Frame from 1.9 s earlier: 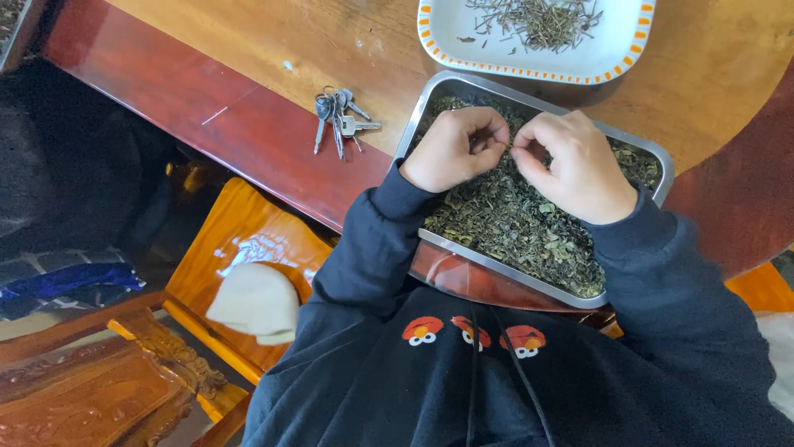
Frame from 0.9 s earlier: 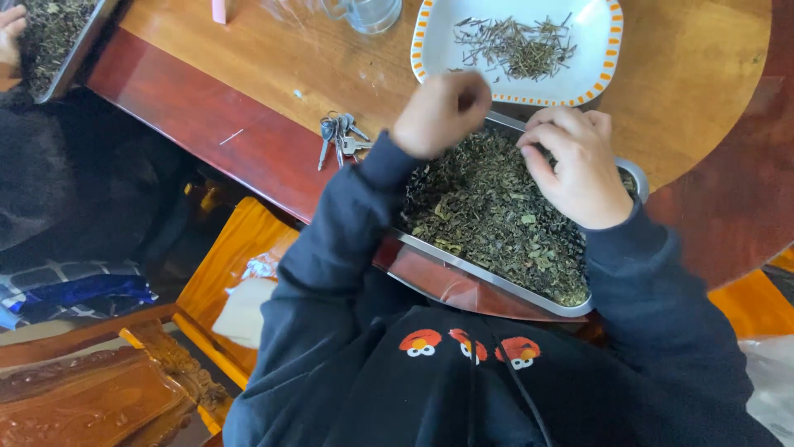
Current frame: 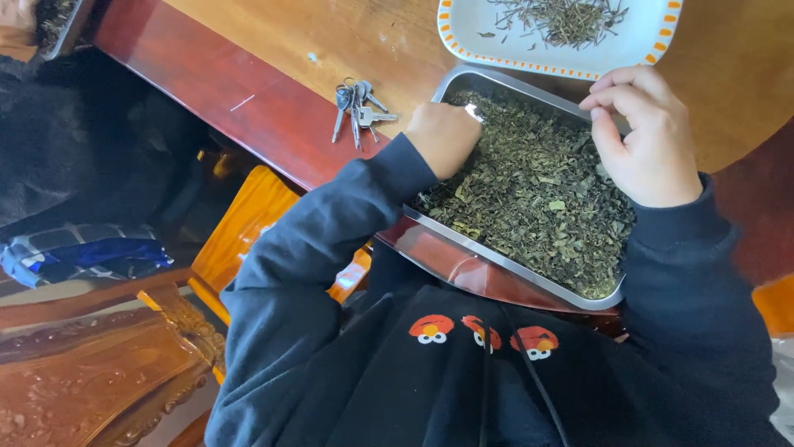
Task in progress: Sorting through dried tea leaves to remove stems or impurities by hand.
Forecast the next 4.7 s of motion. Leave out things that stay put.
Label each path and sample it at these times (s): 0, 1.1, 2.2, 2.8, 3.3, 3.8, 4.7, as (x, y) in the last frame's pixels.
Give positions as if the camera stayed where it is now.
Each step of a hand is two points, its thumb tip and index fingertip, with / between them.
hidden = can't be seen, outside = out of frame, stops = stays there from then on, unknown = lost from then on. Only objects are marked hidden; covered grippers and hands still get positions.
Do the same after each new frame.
left hand: (456, 131)/(457, 136) (499, 151)/(503, 126) (510, 100)/(513, 111) (467, 138)/(469, 118) (514, 134)/(550, 115) (466, 124)/(474, 128) (466, 118)/(470, 127)

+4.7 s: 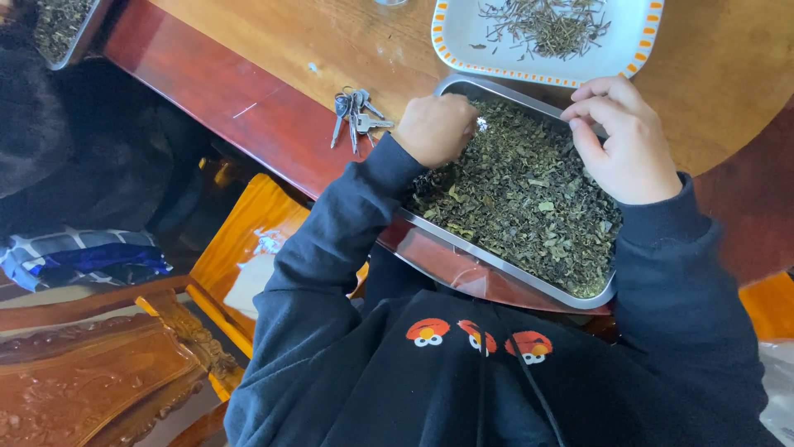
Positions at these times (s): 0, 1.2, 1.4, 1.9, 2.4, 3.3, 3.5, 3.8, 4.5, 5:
left hand: (460, 125)/(464, 133) (434, 180)/(448, 147) (430, 172)/(431, 163) (525, 150)/(549, 110) (481, 180)/(471, 162) (486, 143)/(489, 147) (498, 143)/(501, 140) (501, 171)/(497, 169) (511, 182)/(503, 184) (484, 167)/(484, 169)
right hand: (579, 117)/(567, 117) (578, 117)/(566, 117) (578, 118)/(567, 117) (574, 120)/(564, 119) (572, 121)/(561, 120) (525, 196)/(533, 197) (533, 174)/(536, 174) (546, 152)/(547, 148) (522, 170)/(515, 168) (531, 166)/(531, 167)

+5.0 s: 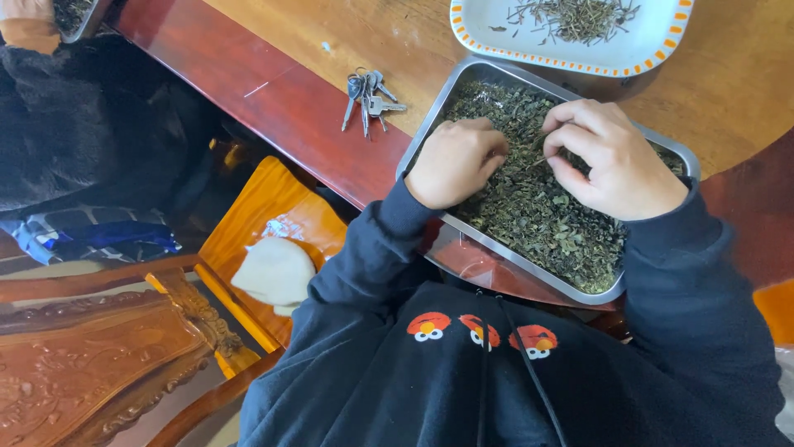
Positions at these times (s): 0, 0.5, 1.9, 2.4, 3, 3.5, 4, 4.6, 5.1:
left hand: (501, 155)/(500, 157) (500, 202)/(496, 199) (512, 252)/(507, 259) stops
right hand: (550, 155)/(551, 156) (647, 24)/(642, 8) (541, 141)/(539, 148) (560, 121)/(561, 132) (543, 155)/(544, 150) (568, 137)/(566, 145) (576, 145)/(577, 159) (593, 87)/(590, 105) (475, 162)/(467, 137)

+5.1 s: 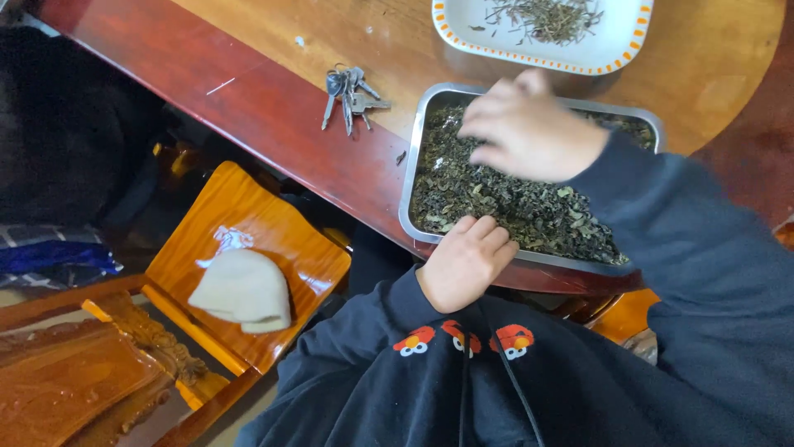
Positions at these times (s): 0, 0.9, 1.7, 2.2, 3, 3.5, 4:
left hand: (509, 249)/(506, 252) (498, 252)/(511, 245) (503, 179)/(494, 175) (497, 112)/(494, 117) (434, 170)/(429, 178) (451, 161)/(457, 165) (431, 152)/(441, 158)
right hand: (470, 160)/(459, 136) (551, 168)/(531, 157) (576, 152)/(561, 141) (580, 136)/(564, 130) stops

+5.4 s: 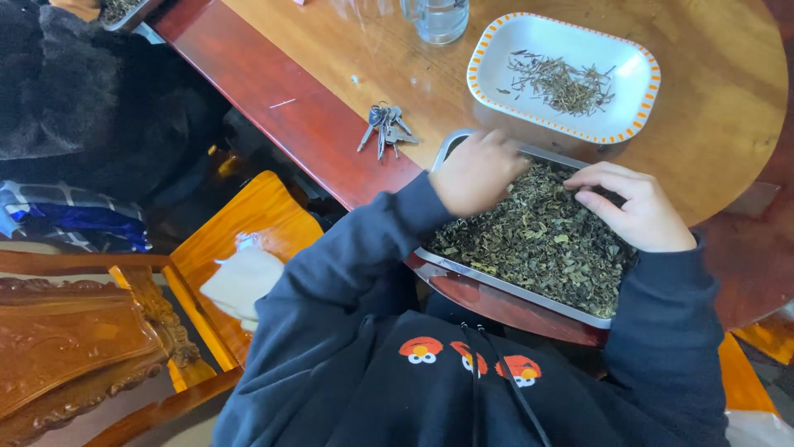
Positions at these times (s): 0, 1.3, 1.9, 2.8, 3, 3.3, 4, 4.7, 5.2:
left hand: (504, 182)/(516, 174) (495, 181)/(510, 183) (459, 205)/(463, 202) (442, 201)/(452, 197) stops
right hand: (577, 194)/(568, 187) (571, 198)/(562, 190) (549, 237)/(542, 226) (470, 218)/(471, 221) (470, 220)/(471, 221) (463, 220)/(467, 220) (506, 221)/(505, 220) (488, 235)/(476, 217) (517, 202)/(515, 200)

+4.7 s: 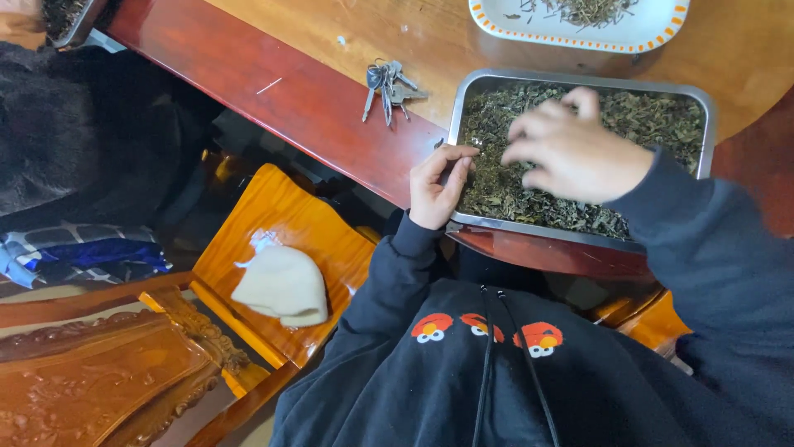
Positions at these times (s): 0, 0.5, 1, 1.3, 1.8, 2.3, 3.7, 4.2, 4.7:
left hand: (469, 159)/(476, 153) (468, 156)/(480, 152) (468, 156)/(480, 152) (468, 157)/(479, 152) (467, 160)/(477, 157) (520, 173)/(520, 174) (483, 179)/(482, 186) (472, 180)/(473, 182) (462, 178)/(464, 178)
right hand: (523, 184)/(505, 166) (549, 140)/(547, 139) (528, 151)/(522, 153) (519, 153)/(520, 146) (567, 160)/(573, 159) (574, 184)/(568, 183) (544, 167)/(535, 166) (528, 170)/(522, 167) (515, 160)/(506, 161)

